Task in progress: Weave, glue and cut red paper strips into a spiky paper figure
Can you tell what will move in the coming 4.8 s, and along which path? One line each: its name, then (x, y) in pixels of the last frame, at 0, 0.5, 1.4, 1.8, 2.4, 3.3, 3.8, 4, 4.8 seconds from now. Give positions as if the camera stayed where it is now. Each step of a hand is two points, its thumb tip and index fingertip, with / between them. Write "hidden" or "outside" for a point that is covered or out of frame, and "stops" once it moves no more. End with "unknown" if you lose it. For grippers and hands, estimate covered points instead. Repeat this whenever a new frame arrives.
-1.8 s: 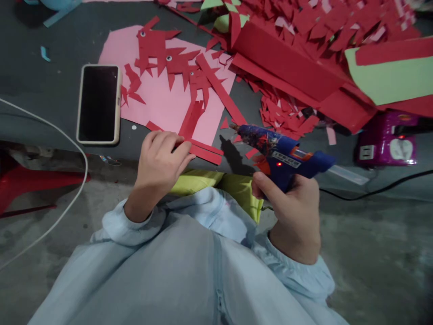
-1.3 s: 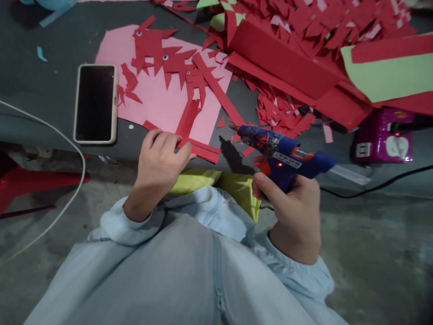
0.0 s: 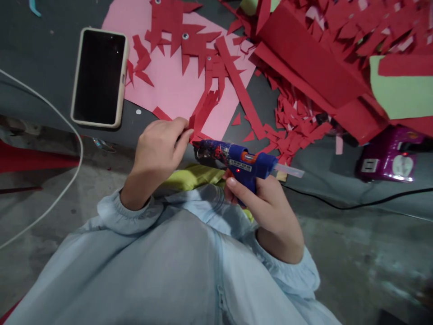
blue hot glue gun: (240, 162) (241, 161) (240, 161) (241, 161) (241, 160) (291, 157) (288, 157) (287, 157) (284, 157)
left hand: (191, 132)/(187, 135) (191, 133)/(187, 136) (190, 133)/(187, 136) (190, 133)/(187, 136) (191, 133)/(186, 136) (181, 148)/(195, 142) (186, 150)/(194, 145) (185, 152)/(195, 147) (184, 154)/(194, 148)
right hand: (224, 179)/(229, 195) (225, 178)/(232, 199) (225, 179)/(233, 201) (224, 178)/(231, 200) (225, 178)/(231, 197) (262, 173)/(260, 177) (259, 173)/(257, 177) stops

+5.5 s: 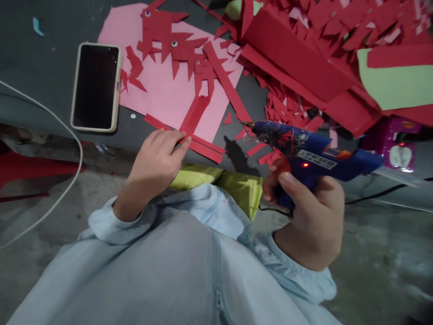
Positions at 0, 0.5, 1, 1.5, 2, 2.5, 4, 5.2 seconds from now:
blue hot glue gun: (311, 154) (315, 163) (309, 174) (302, 186) (331, 187) (326, 187) (349, 186) (386, 195)
left hand: (180, 155)/(192, 142) (181, 161)/(193, 145) (177, 162)/(188, 141) (176, 162)/(189, 137) (179, 159)/(196, 139) (186, 165)/(203, 142) (246, 191)/(258, 169) (225, 178)/(224, 153)
right hand: (274, 173)/(276, 175) (276, 179)/(276, 181) (275, 190)/(267, 190) (271, 203)/(258, 197) (291, 200)/(279, 196) (289, 197)/(279, 195) (307, 200)/(284, 191) (336, 206)/(309, 194)

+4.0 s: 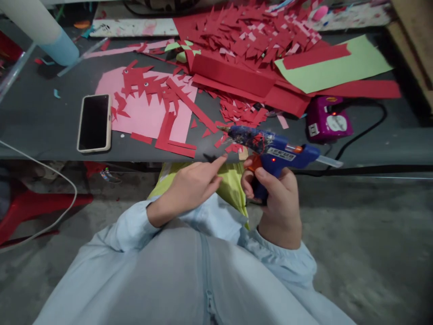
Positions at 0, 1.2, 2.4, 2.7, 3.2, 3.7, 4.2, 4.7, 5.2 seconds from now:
blue hot glue gun: (277, 151) (298, 149) (296, 149) (300, 153) (284, 153) (282, 152) (285, 152) (323, 156) (306, 152)
left hand: (220, 178)/(225, 159) (204, 173)/(199, 152) (184, 179)/(185, 162) (199, 188)/(208, 172) (194, 188)/(202, 176) (178, 176)/(184, 166) (214, 203)/(209, 198) (212, 189)/(209, 191) (210, 175)/(210, 178)
right hand: (252, 167)/(243, 169) (269, 166)/(259, 166) (267, 167)/(257, 166) (270, 168)/(260, 167) (258, 168)/(253, 169) (256, 169)/(252, 167) (260, 170)/(253, 169) (290, 171)/(281, 168) (276, 172)/(270, 169)

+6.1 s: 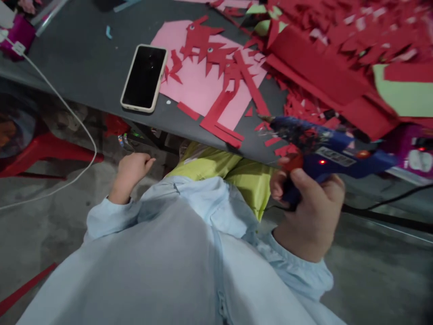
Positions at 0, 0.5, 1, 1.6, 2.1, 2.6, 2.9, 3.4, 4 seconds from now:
blue hot glue gun: (328, 151) (327, 149) (274, 118) (261, 122) (311, 116) (273, 125) (269, 122) (281, 120) (267, 120)
left hand: (153, 160)/(150, 161) (203, 134)/(210, 127) (202, 137)/(212, 128) (204, 139)/(214, 128) (206, 141)/(221, 129) (202, 144)/(221, 130) (205, 143)/(225, 132) (207, 141)/(223, 129) (207, 144)/(226, 131)
right hand: (288, 171)/(287, 168) (289, 163)/(281, 161) (245, 136)/(241, 138) (236, 139)/(235, 135) (270, 135)/(264, 143) (247, 139)/(245, 135) (243, 136)/(242, 131) (251, 137)/(250, 132) (244, 130)/(242, 134)

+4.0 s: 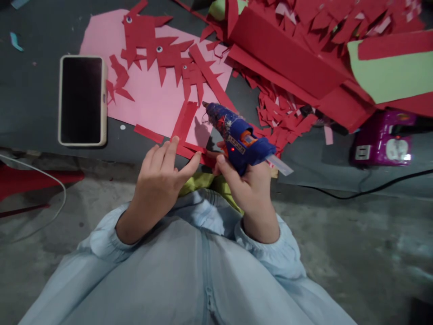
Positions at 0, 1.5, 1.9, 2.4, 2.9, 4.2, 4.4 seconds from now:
blue hot glue gun: (239, 141) (264, 149) (235, 164) (229, 161) (229, 161) (281, 156) (272, 156)
left hand: (181, 170)/(199, 154) (176, 168)/(183, 140) (172, 165)/(179, 139) (173, 166)/(179, 140) (173, 166)/(179, 140) (173, 166)/(182, 147) (177, 166)/(185, 145)
right hand: (215, 157)/(216, 156) (232, 168)/(231, 163) (220, 183)/(219, 186) (214, 178)/(225, 196) (215, 178)/(226, 195) (251, 174)/(251, 179) (247, 173)/(248, 178)

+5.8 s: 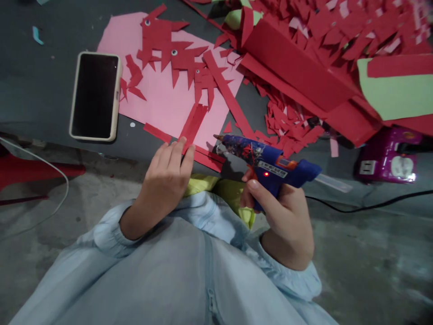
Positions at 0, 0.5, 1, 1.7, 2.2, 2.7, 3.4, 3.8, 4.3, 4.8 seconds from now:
blue hot glue gun: (270, 164) (268, 166) (266, 166) (281, 171) (290, 176) (286, 176) (291, 173) (306, 175) (291, 174) (242, 163)
woven red paper strips: (187, 140) (187, 140) (188, 138) (188, 142) (191, 147) (193, 143) (197, 143) (196, 144) (199, 144) (194, 145)
left hand: (184, 168)/(197, 147) (185, 169)/(202, 150) (184, 168)/(190, 142) (179, 168)/(191, 150) (184, 170)/(192, 152) (192, 169)/(197, 152) (197, 166)/(203, 148) (198, 166)/(205, 149) (199, 164)/(197, 139) (193, 161)/(195, 141)
right hand: (246, 180)/(244, 185) (244, 182)/(240, 186) (243, 182)/(239, 185) (253, 187)/(251, 188) (261, 192)/(259, 193) (259, 191)/(251, 193) (263, 188)/(259, 189) (275, 189)/(268, 191) (262, 188)/(256, 190) (227, 180)/(227, 189)

